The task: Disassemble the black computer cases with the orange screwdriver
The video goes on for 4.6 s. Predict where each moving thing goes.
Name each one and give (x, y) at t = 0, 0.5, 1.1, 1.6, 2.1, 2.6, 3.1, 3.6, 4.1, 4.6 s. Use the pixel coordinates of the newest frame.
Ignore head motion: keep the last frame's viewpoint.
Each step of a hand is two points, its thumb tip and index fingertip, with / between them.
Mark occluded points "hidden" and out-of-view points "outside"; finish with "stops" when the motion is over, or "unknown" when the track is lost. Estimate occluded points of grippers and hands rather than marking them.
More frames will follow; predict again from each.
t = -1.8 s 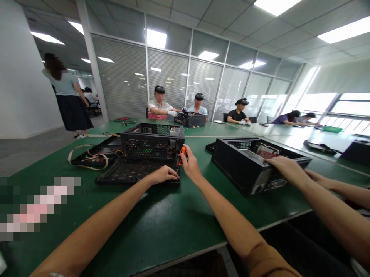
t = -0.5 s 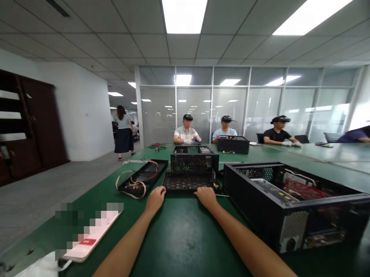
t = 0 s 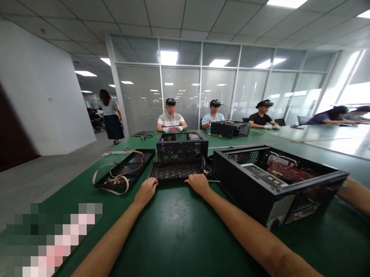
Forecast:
orange screwdriver: (210, 181) hidden hidden (202, 173) (189, 156) (198, 165) (218, 185) (298, 269) (251, 166) (240, 190)
black computer case with perforated front: (182, 148) (179, 145) (182, 144) (181, 140) (178, 132) (182, 132) stops
black perforated front panel: (179, 172) (177, 167) (177, 164) (174, 154) (172, 143) (187, 141) stops
black computer case with red motherboard: (275, 183) (275, 183) (275, 183) (275, 183) (275, 183) (275, 183) (265, 190) (257, 229) (206, 182) (222, 206)
black perforated front panel: (232, 153) (232, 153) (232, 153) (232, 153) (232, 153) (232, 153) (232, 153) (232, 153) (232, 153) (180, 249)
left hand: (156, 184)/(158, 185) (175, 184)/(177, 185) (173, 174)/(175, 178) (172, 165)/(173, 166) (173, 169)/(175, 170) (176, 171)/(178, 171) (180, 179)/(182, 180) (223, 166)/(220, 171) (195, 156)/(192, 157) (200, 249)/(202, 247)
right hand: (186, 182)/(192, 181) (185, 146)/(188, 139) (186, 143)/(187, 139) (189, 164)/(192, 164) (178, 153)/(180, 151) (199, 148)/(200, 149) (223, 176)/(232, 169) outside/(280, 255) (256, 175)/(247, 166) (233, 191)/(233, 181)

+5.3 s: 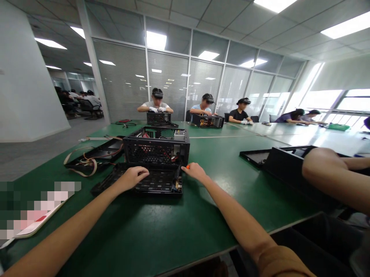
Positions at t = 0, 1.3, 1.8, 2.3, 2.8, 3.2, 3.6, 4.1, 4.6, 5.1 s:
left hand: (150, 174)/(150, 176) (179, 188)/(181, 188) stops
right hand: (182, 169)/(187, 172) (188, 165)/(188, 156) (187, 165)/(185, 157) (187, 164)/(189, 157) (190, 163)/(189, 156) (188, 164)/(189, 157) (184, 167)/(185, 156) (185, 167)/(185, 157) (188, 167)/(186, 158) (188, 166)/(186, 157)

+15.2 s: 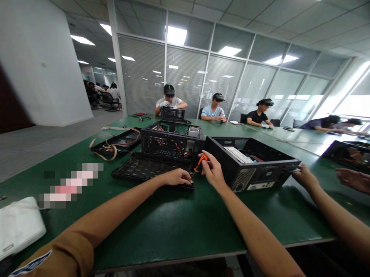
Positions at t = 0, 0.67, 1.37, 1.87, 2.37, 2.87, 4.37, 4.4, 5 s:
orange screwdriver: (201, 162) (202, 162) (205, 162) (205, 171) (186, 169) (197, 153) hidden hidden hidden
black computer case with red motherboard: (172, 141) (172, 141) (172, 141) (172, 141) (171, 140) (176, 130) hidden hidden (173, 123)
black perforated front panel: (152, 170) (152, 170) (151, 171) (150, 171) (155, 163) (165, 144) (160, 136) (159, 136) (164, 133)
left hand: (191, 185)/(191, 184) (191, 186)/(192, 185) (191, 185)/(192, 184) (183, 176)/(185, 177) (151, 148)/(153, 149) (157, 152)/(158, 153) (175, 154)/(174, 154) (175, 154)/(174, 154) (176, 147)/(176, 148)
right hand: (204, 163)/(203, 151) (203, 164)/(204, 152) (203, 164)/(205, 154) (197, 172)/(196, 166) (157, 179)/(167, 175) (177, 156)/(183, 153) unknown

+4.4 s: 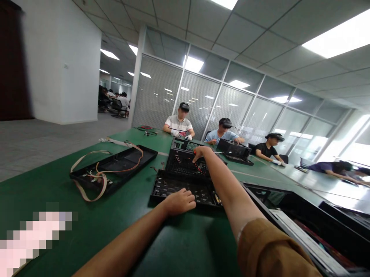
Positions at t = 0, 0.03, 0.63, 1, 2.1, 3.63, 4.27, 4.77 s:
orange screwdriver: hidden hidden hidden hidden hidden (285, 237) (252, 249) (239, 252)
black computer case with red motherboard: hidden hidden (197, 158) (198, 156) (223, 159) stops
black perforated front panel: (186, 192) (185, 190) (188, 177) (189, 175) (226, 174) stops
black computer case with white labels: (301, 231) (301, 231) (301, 231) (301, 231) (319, 245) (226, 223) (223, 222) (223, 222)
smooth black front panel: hidden hidden hidden (224, 186) (224, 186) (224, 186) (173, 273) (163, 232)
left hand: (192, 206)/(191, 206) (192, 206)/(191, 206) (191, 189)/(191, 190) (182, 186)/(181, 188) (181, 194)/(179, 193) (212, 186)/(203, 184) outside outside

